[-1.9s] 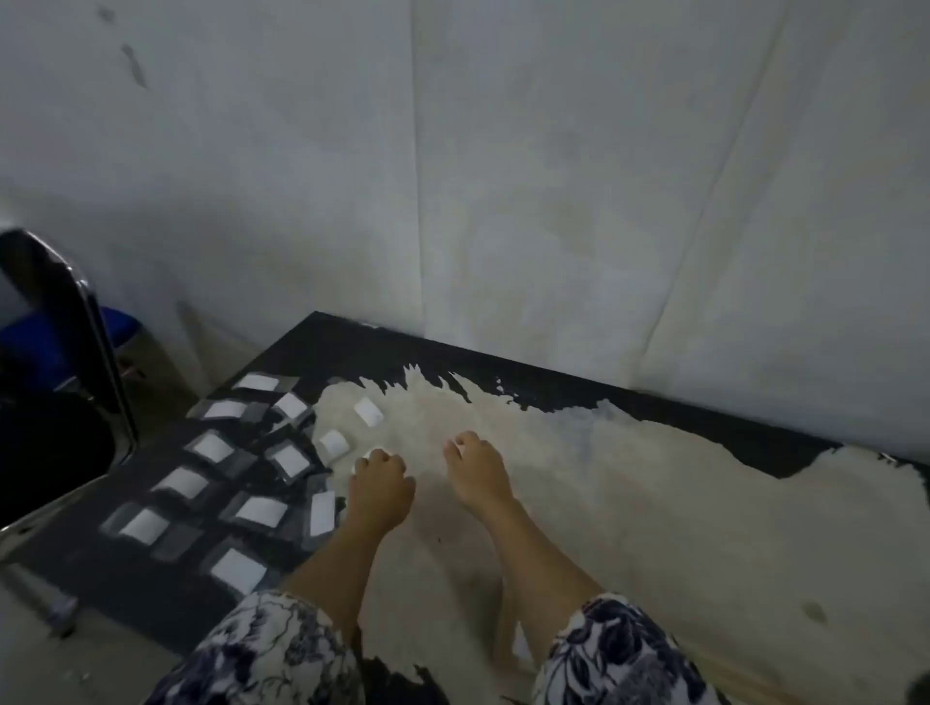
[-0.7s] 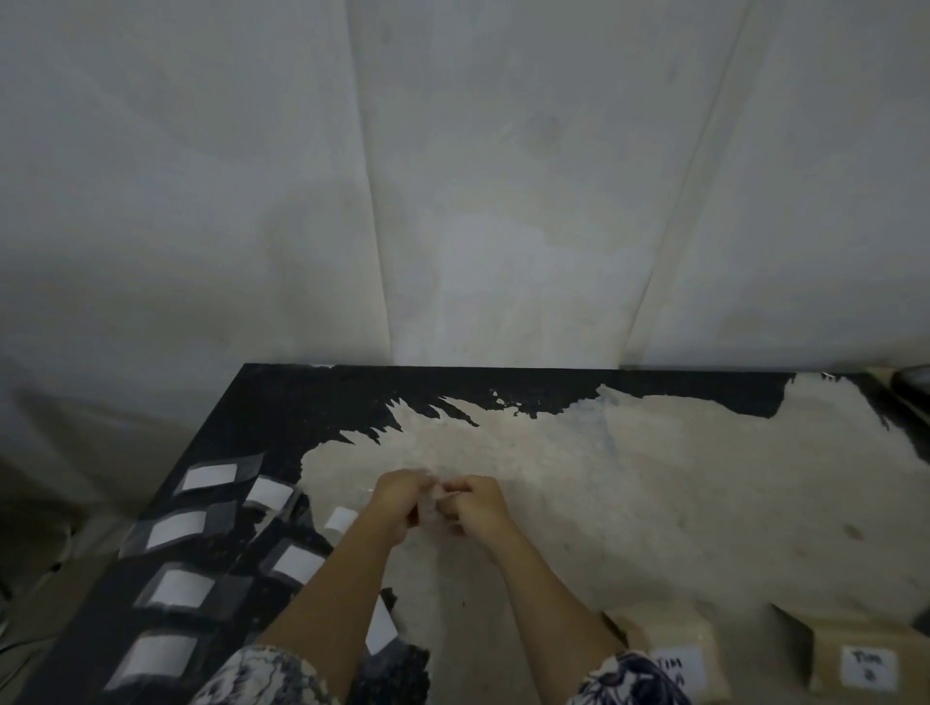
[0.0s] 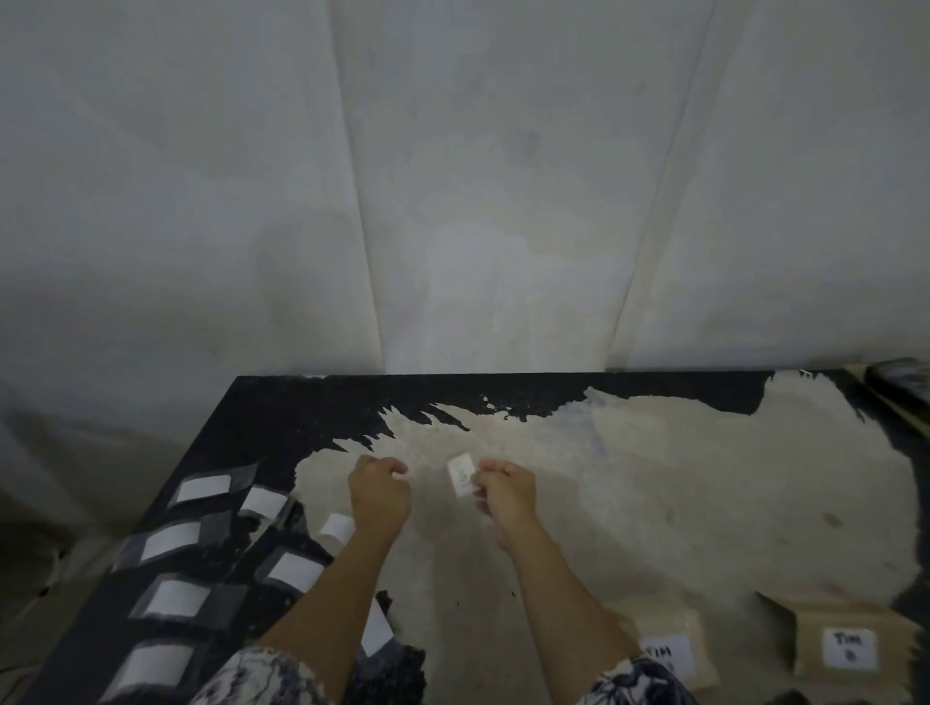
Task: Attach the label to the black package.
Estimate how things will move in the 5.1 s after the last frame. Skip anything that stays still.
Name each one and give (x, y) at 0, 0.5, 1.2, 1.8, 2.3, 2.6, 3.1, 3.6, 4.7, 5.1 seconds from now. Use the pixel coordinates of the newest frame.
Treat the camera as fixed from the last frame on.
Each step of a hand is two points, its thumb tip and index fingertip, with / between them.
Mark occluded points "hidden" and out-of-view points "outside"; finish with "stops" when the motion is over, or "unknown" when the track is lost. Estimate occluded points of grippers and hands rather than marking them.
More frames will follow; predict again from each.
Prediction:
white taped label reading Tim C: (462, 474) (443, 476) (476, 459) (728, 453) (862, 454) (921, 426) outside outside outside (919, 392)
left hand: (390, 483)/(402, 467) (447, 466)/(448, 479) (463, 440)/(469, 439) (751, 478)/(732, 466) (855, 459)/(851, 451) (903, 421)/(902, 417) outside outside/(928, 385) (910, 372)/(923, 381) (901, 381)/(893, 397)
right hand: (475, 482)/(474, 467) (444, 489)/(434, 485) (492, 477)/(505, 464) (760, 448)/(752, 445) (921, 456)/(918, 451) outside outside outside outside outside

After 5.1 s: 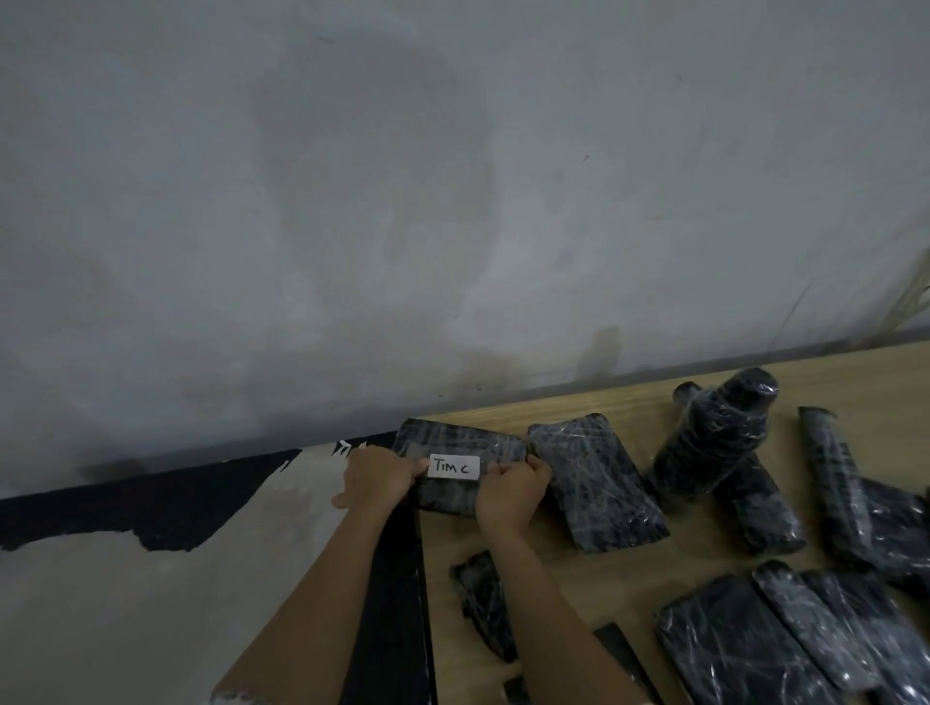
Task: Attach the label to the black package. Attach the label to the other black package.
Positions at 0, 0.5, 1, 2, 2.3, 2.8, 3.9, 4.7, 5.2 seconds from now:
white taped label reading Tim C: (453, 467) (447, 471) (439, 477) (436, 477) (438, 476) (437, 473) (447, 499) (447, 499) hidden
flat black wrapped package: (459, 468) (450, 473) (444, 478) (439, 476) (439, 477) (443, 475) (463, 473) stops
left hand: (429, 455)/(408, 484) (394, 449)/(383, 471) (387, 456)/(371, 470) (411, 459)/(369, 473) (428, 462)/(370, 474) (386, 455)/(371, 474) (317, 518)/(297, 501) outside outside
right hand: (495, 458)/(497, 466) (484, 458)/(525, 446) (481, 444)/(505, 453) (457, 452)/(516, 447) (468, 447)/(515, 449) (476, 461)/(501, 455) (451, 500)/(465, 453) outside outside

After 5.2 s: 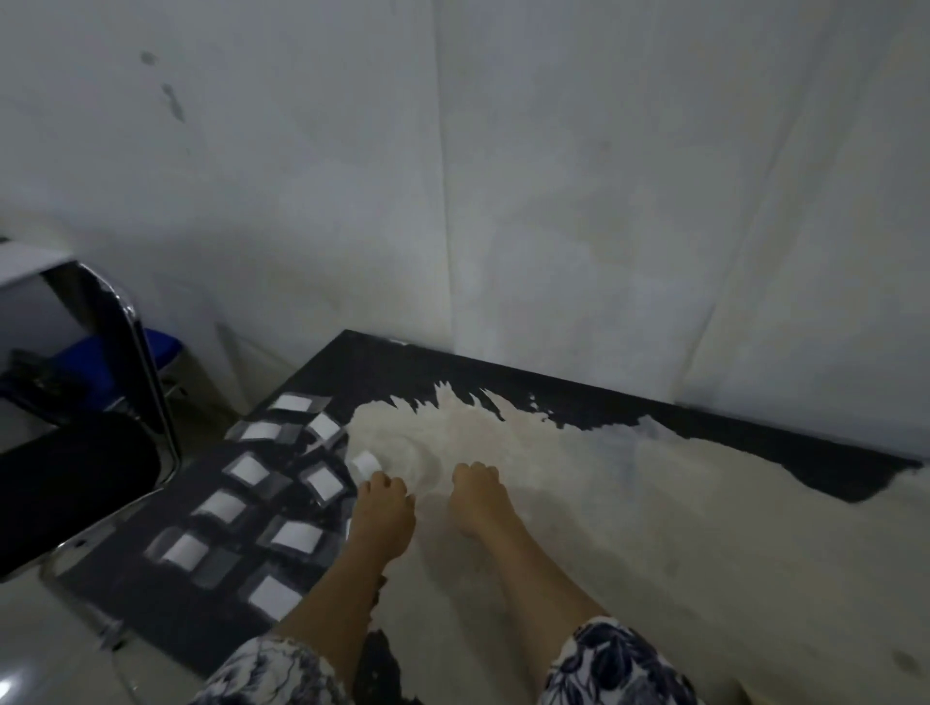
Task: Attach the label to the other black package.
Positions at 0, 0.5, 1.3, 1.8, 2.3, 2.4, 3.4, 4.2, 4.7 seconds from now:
white taped label reading TIM C: hidden hidden (429, 443) (402, 416) (409, 434) (409, 430) (429, 413) (421, 402) (442, 411)
left hand: (403, 482)/(400, 489) (359, 474)/(362, 469) (365, 461)/(361, 449) (396, 410)/(403, 421) (411, 408)/(411, 418) (414, 408)/(412, 421) (420, 416)/(438, 403) (418, 387)/(423, 386) (433, 403)/(432, 402)
right hand: (465, 483)/(460, 475) (386, 455)/(398, 452) (426, 460)/(431, 448) (405, 436)/(406, 414) (405, 436)/(397, 423) (409, 435)/(398, 414) (437, 411)/(433, 384) (409, 423)/(415, 423) (452, 444)/(447, 437)

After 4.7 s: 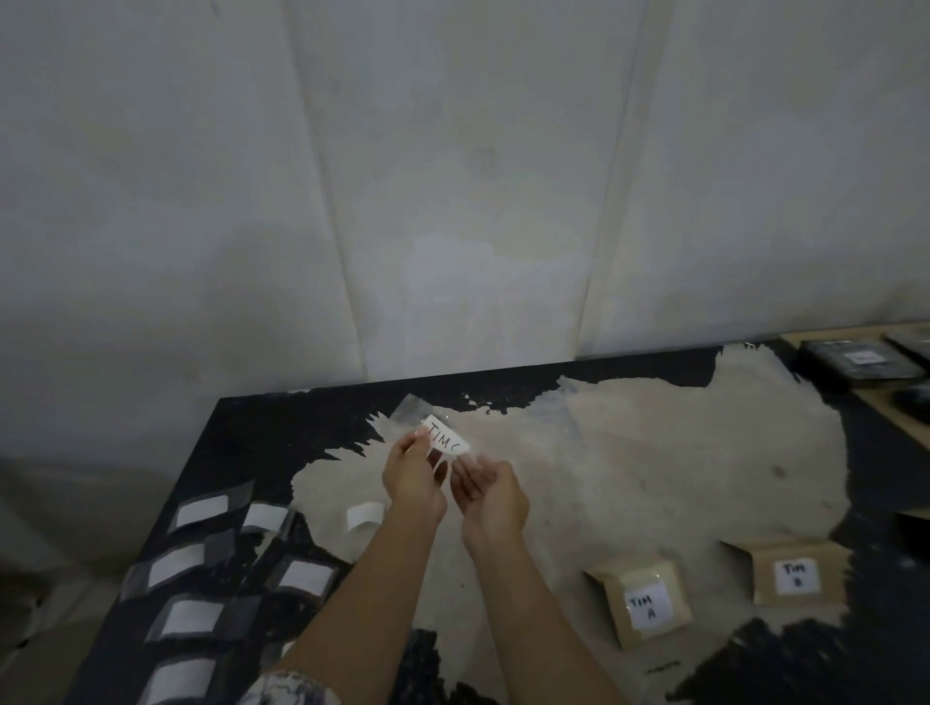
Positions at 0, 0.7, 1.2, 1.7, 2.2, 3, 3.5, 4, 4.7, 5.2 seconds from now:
white taped label reading TIM C: (445, 438) (732, 435) (838, 400) outside outside outside outside outside outside outside
flat black wrapped package: (914, 346) (914, 346) (914, 346) (914, 346) (914, 346) (914, 346) outside outside outside outside
left hand: (429, 434)/(430, 434) (721, 431)/(712, 420) (820, 395)/(825, 391) (905, 383)/(909, 380) outside (913, 329)/(917, 334) (915, 332)/(913, 338) (909, 334)/(910, 334) outside/(916, 329) outside/(900, 330)
right hand: (472, 464)/(463, 460) (782, 459)/(783, 463) (903, 428)/(902, 426) outside outside outside unknown

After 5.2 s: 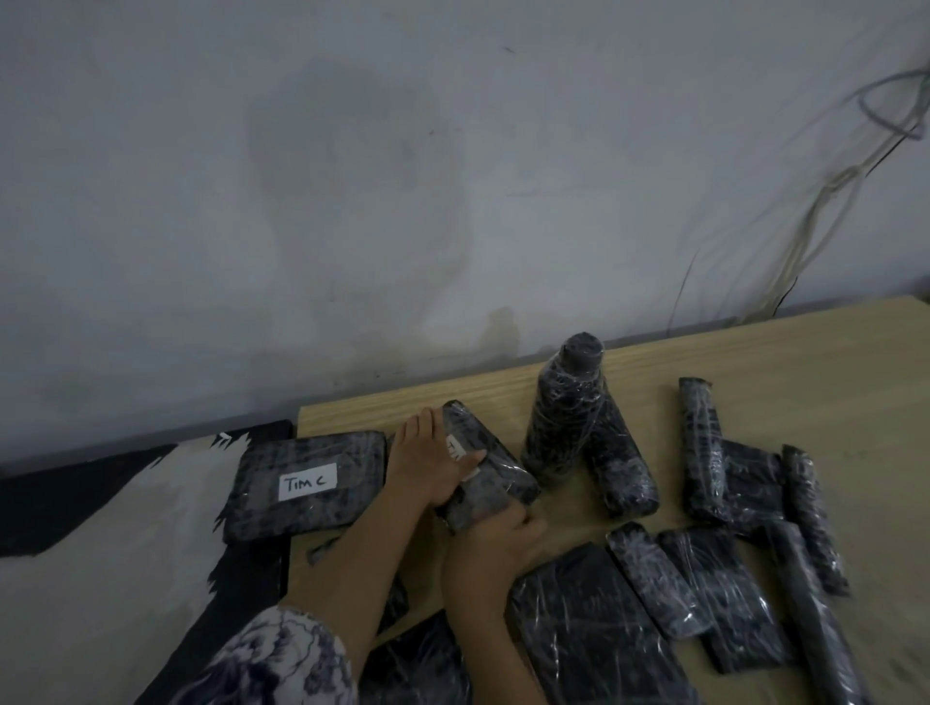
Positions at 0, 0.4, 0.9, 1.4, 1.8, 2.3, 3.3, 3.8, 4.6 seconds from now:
white taped label reading TIM C: (461, 458) (463, 468) (460, 487) (458, 517) (438, 526) (435, 527) (438, 528) (441, 526) (445, 516)
flat black wrapped package: (474, 468) (476, 474) (466, 489) (462, 515) (444, 523) stops
left hand: (485, 448)/(435, 400) (485, 444)/(435, 407) (457, 478)/(393, 468) (468, 518)/(360, 479) (428, 514)/(344, 503) (436, 545)/(364, 566) (440, 529)/(349, 518) (405, 541)/(378, 527) (386, 581)/(334, 561)

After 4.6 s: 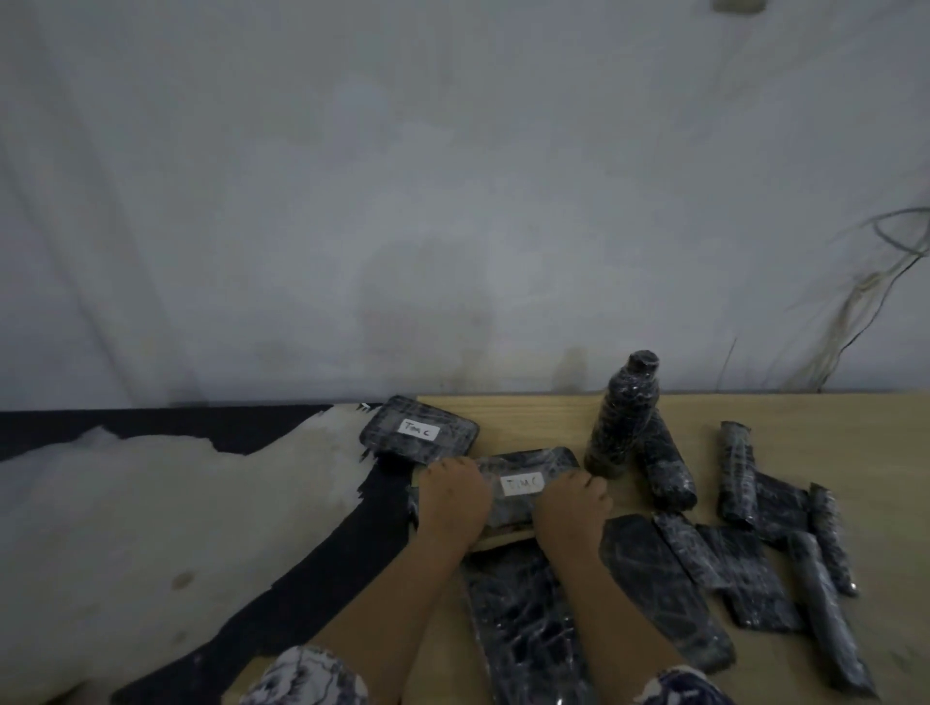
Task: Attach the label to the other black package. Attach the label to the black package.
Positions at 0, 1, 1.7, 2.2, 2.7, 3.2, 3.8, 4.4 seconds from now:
white taped label reading TIM B: hidden outside outside outside outside outside outside (200, 590)
left hand: (487, 496)/(452, 478) outside outside outside outside outside outside (128, 594)/(140, 585)
right hand: (544, 534)/(555, 528) outside outside outside outside outside outside (219, 604)/(207, 603)

